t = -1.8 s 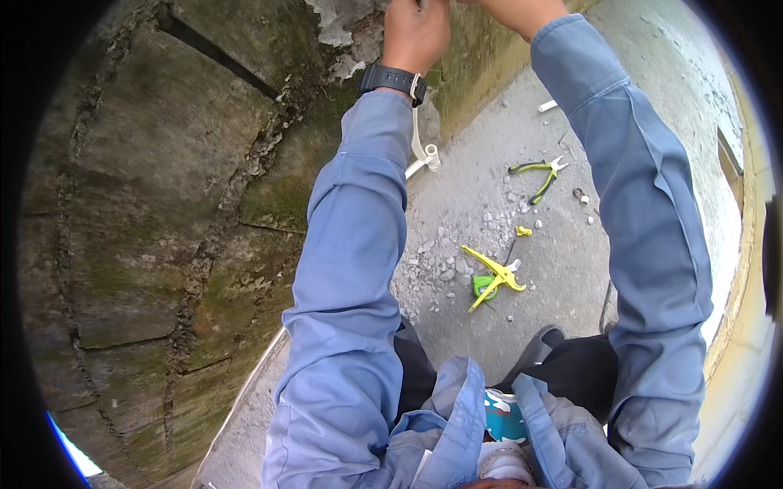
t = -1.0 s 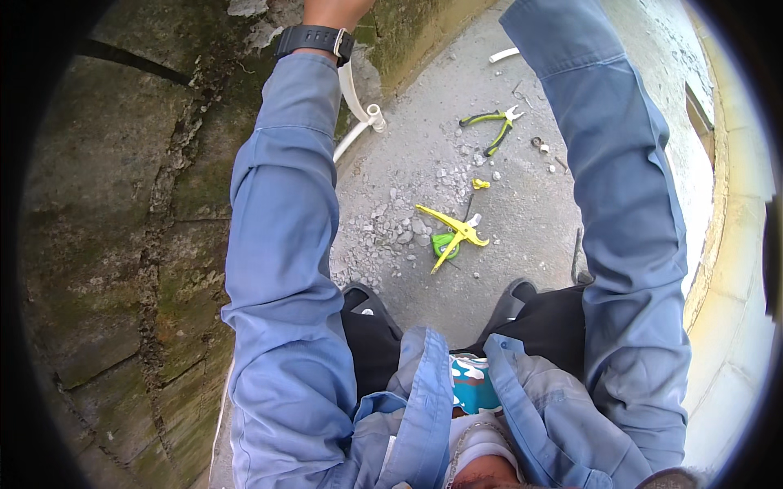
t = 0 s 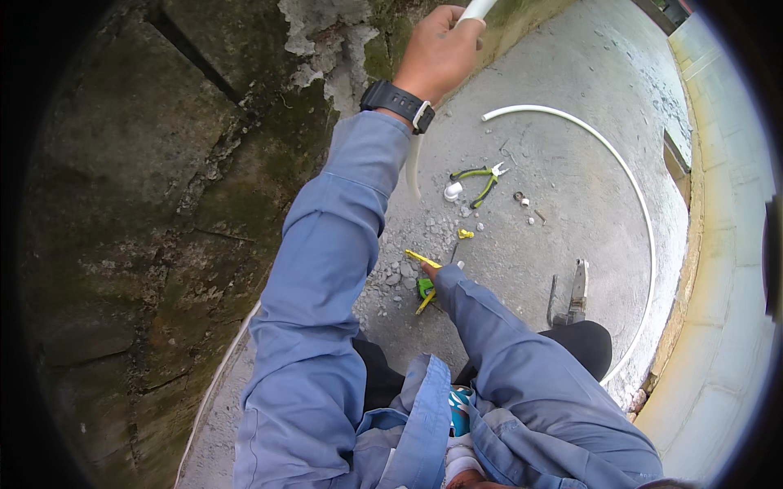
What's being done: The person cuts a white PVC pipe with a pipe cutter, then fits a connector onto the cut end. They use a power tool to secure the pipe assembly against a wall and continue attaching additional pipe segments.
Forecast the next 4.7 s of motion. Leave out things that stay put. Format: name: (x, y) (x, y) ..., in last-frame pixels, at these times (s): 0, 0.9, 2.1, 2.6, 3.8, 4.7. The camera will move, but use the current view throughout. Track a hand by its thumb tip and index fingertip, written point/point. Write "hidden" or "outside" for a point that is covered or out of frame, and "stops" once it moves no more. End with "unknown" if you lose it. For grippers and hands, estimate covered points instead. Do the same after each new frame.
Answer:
white PVC pipe with black marks: (455, 37) (454, 19) (504, 100) (495, 100) (491, 95) (412, 123)
yellow pipe cutter: (427, 271) (574, 146) (585, 135) (561, 133) (538, 137) (548, 96)
left hand: (474, 23)/(472, 26) (466, 19)/(464, 29) (511, 103)/(508, 117) (506, 105)/(504, 117) (520, 106)/(503, 93) (420, 149)/(408, 157)
right hand: (423, 266)/(443, 275) (608, 135)/(574, 135) (525, 152)/(533, 115) (516, 152)/(527, 138) (516, 163)/(530, 157) (530, 124)/(538, 140)

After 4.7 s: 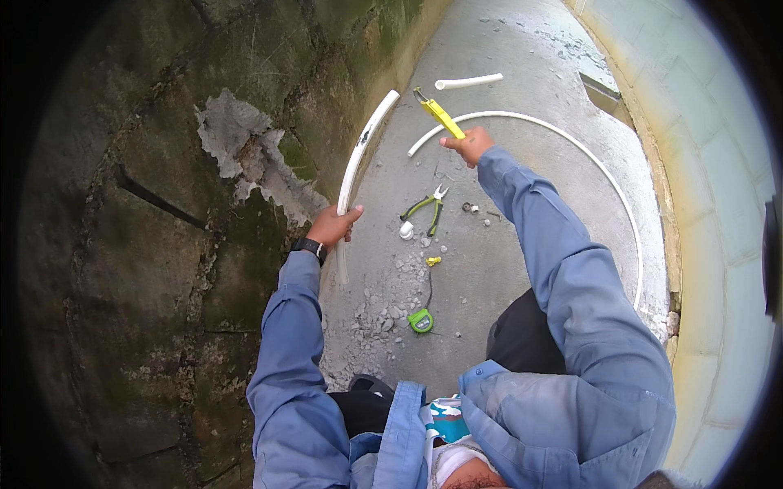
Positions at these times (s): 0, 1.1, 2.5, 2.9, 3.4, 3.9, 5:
white PVC pipe with black marks: (346, 189) (339, 228) (420, 264) (422, 274) (421, 298) (436, 314) (441, 308)
white elbow connector: (406, 230) (373, 268) (580, 301) (572, 303) (565, 299) (523, 228) (520, 245)
yellow pipe cutter: (439, 115) (415, 302) stops
gray pipe welding power tool: (559, 268) (559, 268) (562, 283) (552, 286) (536, 297) stops
left hand: (361, 208)/(355, 218) (354, 243)/(342, 255) (425, 266)/(419, 278) (427, 278)/(421, 290) (425, 300)/(418, 310) (442, 315)/(435, 321) (440, 313)/(436, 318)
right hand: (441, 144)/(456, 153) (376, 269)/(371, 258) (566, 310)/(574, 303) (557, 313)/(563, 303) (556, 314)/(557, 303) (522, 223)/(524, 224) (518, 235)/(519, 248)

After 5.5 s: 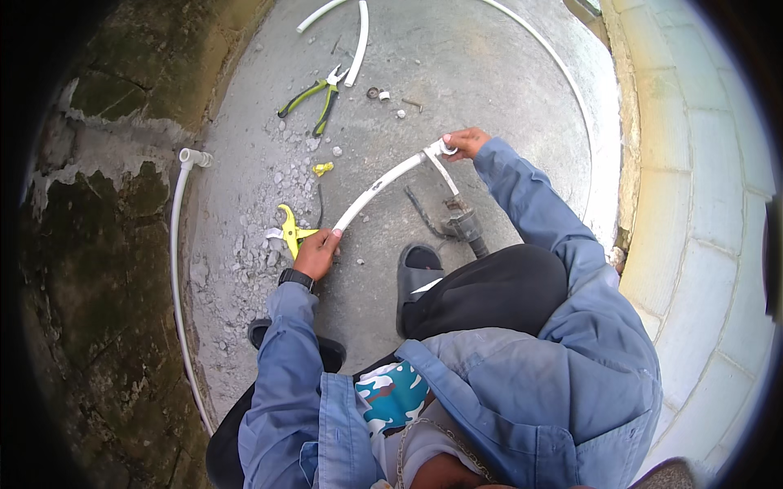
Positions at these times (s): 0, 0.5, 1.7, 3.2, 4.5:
white PVC pipe with black marks: (344, 222) (339, 216) (335, 221) (335, 209) (332, 207)
white elbow connector: (444, 147) (443, 147) (440, 148) (425, 140) (428, 139)
left hand: (337, 232)/(338, 243) (334, 226)/(333, 240) (334, 229)/(332, 230) (329, 220)/(331, 235) (330, 216)/(327, 229)
right hand: (444, 137)/(441, 145) (445, 138)/(440, 143) (440, 139)/(436, 145) (423, 130)/(419, 134) (426, 129)/(423, 135)

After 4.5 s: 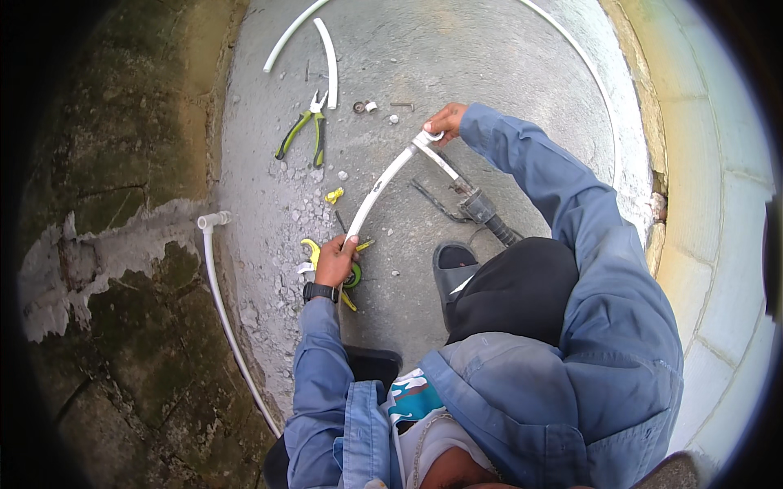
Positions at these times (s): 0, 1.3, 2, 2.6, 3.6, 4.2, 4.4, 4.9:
white elbow connector: (429, 136) (428, 137) (429, 130) (429, 130) (428, 135) (434, 122) (441, 116) (432, 107)
right hand: (423, 126)/(424, 133) (422, 125)/(423, 131) (430, 135)/(421, 124) (434, 143)/(421, 125) (416, 127)/(425, 135) (435, 127)/(424, 116) (439, 121)/(431, 110) (434, 115)/(424, 101)

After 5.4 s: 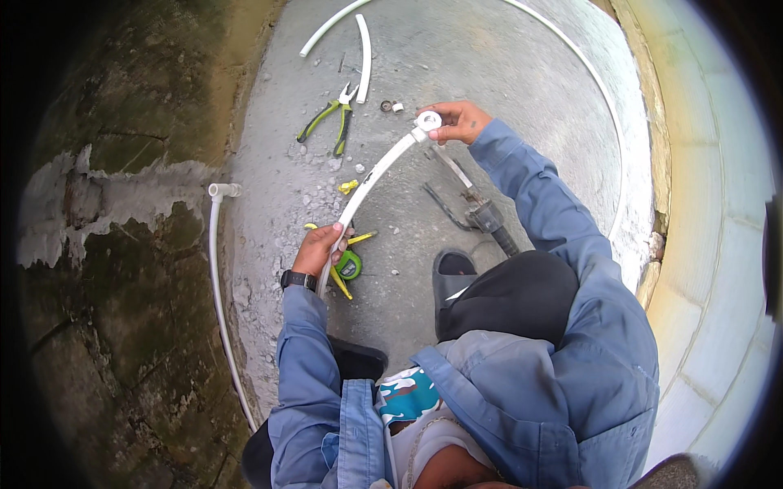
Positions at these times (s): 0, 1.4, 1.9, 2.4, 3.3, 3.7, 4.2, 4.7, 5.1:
white PVC pipe with black marks: (351, 208) (321, 193) (322, 193) (320, 171) (332, 161) (332, 172) (288, 153) (289, 148) (295, 132)
white elbow connector: (427, 123) (402, 86) (357, 57) (246, 43) (270, 21) (281, 29) (264, 40) (286, 19) outside
left hand: (339, 224)/(352, 235) (318, 210)/(327, 214) (314, 197)/(336, 201) (307, 176)/(337, 177) (320, 172)/(349, 172) (323, 178)/(349, 177) (287, 167)/(307, 150) (293, 168)/(303, 153) (303, 149)/(305, 144)
right hand: (430, 134)/(419, 115) (407, 108)/(389, 80) (357, 74)/(346, 45) (250, 35)/(250, 26) (271, 21)/(274, 6) (286, 32)/(286, 15) (248, 20)/(185, 5) outside outside

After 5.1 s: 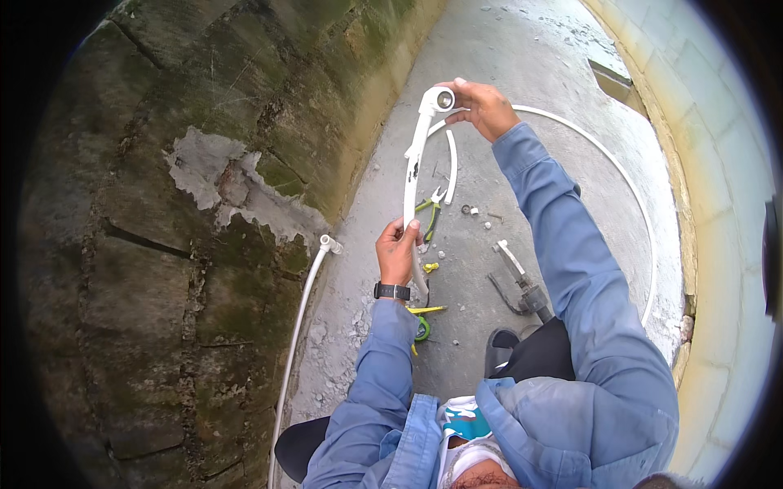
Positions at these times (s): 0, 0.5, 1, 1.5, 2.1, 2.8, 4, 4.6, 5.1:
white PVC pipe with black marks: (410, 210) (417, 221) (390, 203) (374, 217) (397, 218) (429, 245) (415, 225) (411, 225) (421, 212)
white elbow connector: (438, 100) (449, 115) (401, 209) (388, 248) (386, 121) (441, 142) hidden (405, 132) (407, 111)
left hand: (414, 223)/(414, 221) (426, 231)/(414, 225) (401, 229)/(392, 219) (376, 223)/(368, 211) (407, 233)/(400, 226) (431, 252)/(435, 249) (410, 233)/(412, 227) (413, 236)/(416, 231) (426, 222)/(425, 216)
right hand: (455, 83)/(438, 87) (447, 103)/(443, 102) (409, 226)/(398, 178) (393, 280)/(395, 227) (420, 112)/(411, 106) (434, 127)/(439, 136) (348, 395)/(334, 373) (351, 379)/(340, 356) (404, 349)/(391, 318)

